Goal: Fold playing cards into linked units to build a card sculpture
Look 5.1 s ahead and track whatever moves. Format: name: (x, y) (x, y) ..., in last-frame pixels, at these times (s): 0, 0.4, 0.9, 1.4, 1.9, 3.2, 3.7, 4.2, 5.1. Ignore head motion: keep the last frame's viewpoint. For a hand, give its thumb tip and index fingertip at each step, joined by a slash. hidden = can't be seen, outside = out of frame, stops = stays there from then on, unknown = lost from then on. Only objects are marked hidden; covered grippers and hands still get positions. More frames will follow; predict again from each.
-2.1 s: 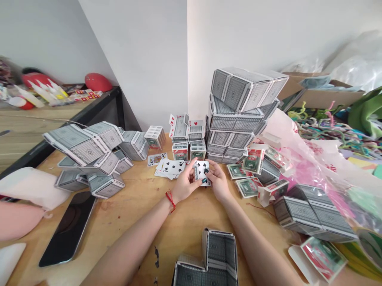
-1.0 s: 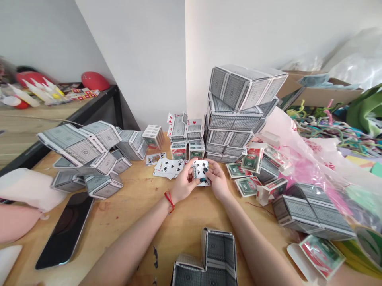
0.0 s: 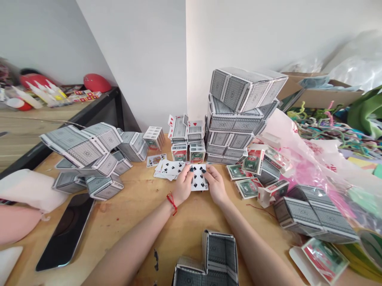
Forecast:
folded spade playing cards: (199, 177) (200, 179) (200, 180) (198, 181) (198, 178) (205, 181) (205, 183) (202, 182) (193, 176)
left hand: (193, 172)/(197, 172) (192, 174)/(198, 170) (193, 174)/(199, 172) (192, 173)/(197, 172) (195, 174)/(197, 167) (205, 184)/(201, 174) (201, 185)/(200, 179) (197, 183)/(204, 173) (196, 172)/(197, 170)

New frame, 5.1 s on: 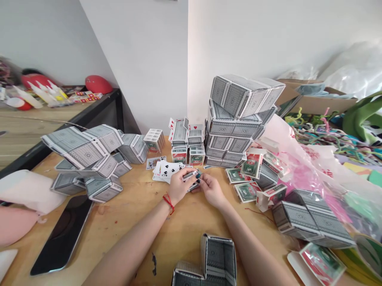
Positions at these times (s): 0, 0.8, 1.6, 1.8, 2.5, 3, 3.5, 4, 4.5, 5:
folded spade playing cards: (192, 180) (193, 183) (195, 174) (195, 174) (197, 184) (197, 184) (201, 178) (198, 178) (199, 179) (199, 182)
left hand: (196, 175)/(197, 173) (195, 177)/(197, 178) (194, 172)/(191, 168) (193, 172)/(187, 177) (195, 174)/(194, 180) (194, 174)/(193, 181) (193, 176)/(199, 174) (195, 175)/(199, 172) (193, 176)/(197, 173) (193, 178)/(196, 178)
right hand: (197, 180)/(195, 182) (194, 183)/(192, 188) (201, 175)/(198, 178) (201, 175)/(200, 178) (201, 176)/(199, 178) (199, 179)/(202, 183) (208, 173)/(210, 178) (205, 174)/(206, 177) (205, 176)/(204, 176) (205, 178)/(204, 178)

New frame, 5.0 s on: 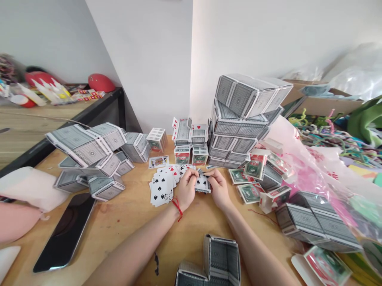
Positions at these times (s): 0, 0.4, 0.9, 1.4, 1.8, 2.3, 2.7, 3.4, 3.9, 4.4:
left hand: (196, 178)/(199, 178) (194, 178)/(199, 178) (194, 179)/(199, 181) (195, 171)/(198, 168) (201, 175)/(201, 174) (197, 174)/(198, 176) stops
right hand: (208, 178)/(207, 178) (206, 181)/(206, 181) (203, 181)/(199, 186) (204, 175)/(199, 176) (201, 179)/(196, 183) (197, 181)/(192, 183) (197, 181)/(195, 185) (196, 181)/(197, 188) stops

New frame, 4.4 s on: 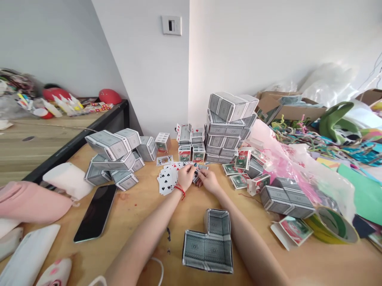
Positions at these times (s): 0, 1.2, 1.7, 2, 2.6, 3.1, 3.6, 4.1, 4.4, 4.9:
folded spade playing cards: (196, 174) (199, 188) (198, 188) (199, 189) (198, 190) (199, 181) (198, 181) (198, 182) (197, 188) (197, 192)
left hand: (195, 168)/(197, 171) (195, 184)/(192, 192) (194, 184)/(193, 190) (195, 184)/(192, 191) (194, 184)/(192, 191) (195, 182)/(194, 183) (194, 181)/(195, 184) (195, 182)/(196, 185) (193, 186)/(194, 187) (193, 191)/(195, 193)
right hand: (196, 173)/(197, 178) (201, 185)/(201, 183) (200, 185)/(201, 183) (201, 185)/(201, 184) (200, 185)/(204, 186) (204, 181)/(207, 183) (201, 182)/(203, 185) (203, 175)/(199, 178) (201, 182)/(196, 182) (201, 186)/(197, 189)

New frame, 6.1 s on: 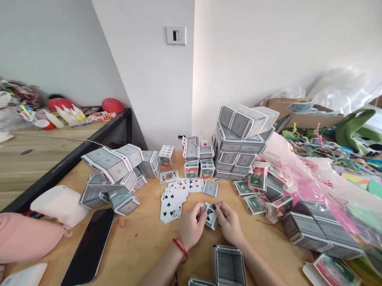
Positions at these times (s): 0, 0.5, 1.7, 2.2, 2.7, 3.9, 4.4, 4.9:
folded spade playing cards: (210, 215) (207, 214) (206, 216) (206, 213) (206, 205) (211, 221) (210, 224) (209, 216)
left hand: (207, 213)/(208, 213) (204, 210)/(206, 209) (203, 212)/(204, 221) (203, 209)/(203, 211) (200, 201)/(201, 206) (209, 212)/(204, 222) (208, 218)/(207, 219) (204, 217)/(209, 212)
right hand: (215, 207)/(214, 215) (212, 206)/(210, 211) (211, 209)/(212, 219) (212, 208)/(206, 201) (211, 206)/(207, 198) (212, 212)/(215, 216) (213, 223)/(217, 218) (216, 221)/(216, 219)

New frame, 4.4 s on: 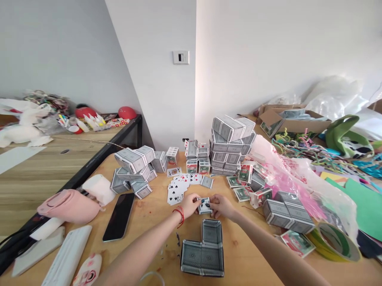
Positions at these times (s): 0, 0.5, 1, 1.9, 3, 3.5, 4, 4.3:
folded spade playing cards: (205, 206) (204, 200) (207, 199) (203, 193) (212, 189) (213, 188) (208, 186) (204, 186)
left hand: (203, 201)/(202, 203) (200, 200)/(204, 197) (201, 196)/(203, 196) (199, 192)/(203, 186) (194, 189)/(195, 188) (204, 202)/(200, 202) (204, 203)/(202, 204) (200, 198)/(198, 199)
right hand: (207, 205)/(210, 202) (209, 204)/(209, 202) (209, 197)/(206, 198) (206, 183)/(199, 187) (215, 183)/(207, 184) (213, 182)/(206, 185) (209, 180)/(201, 185) (203, 179)/(200, 180)

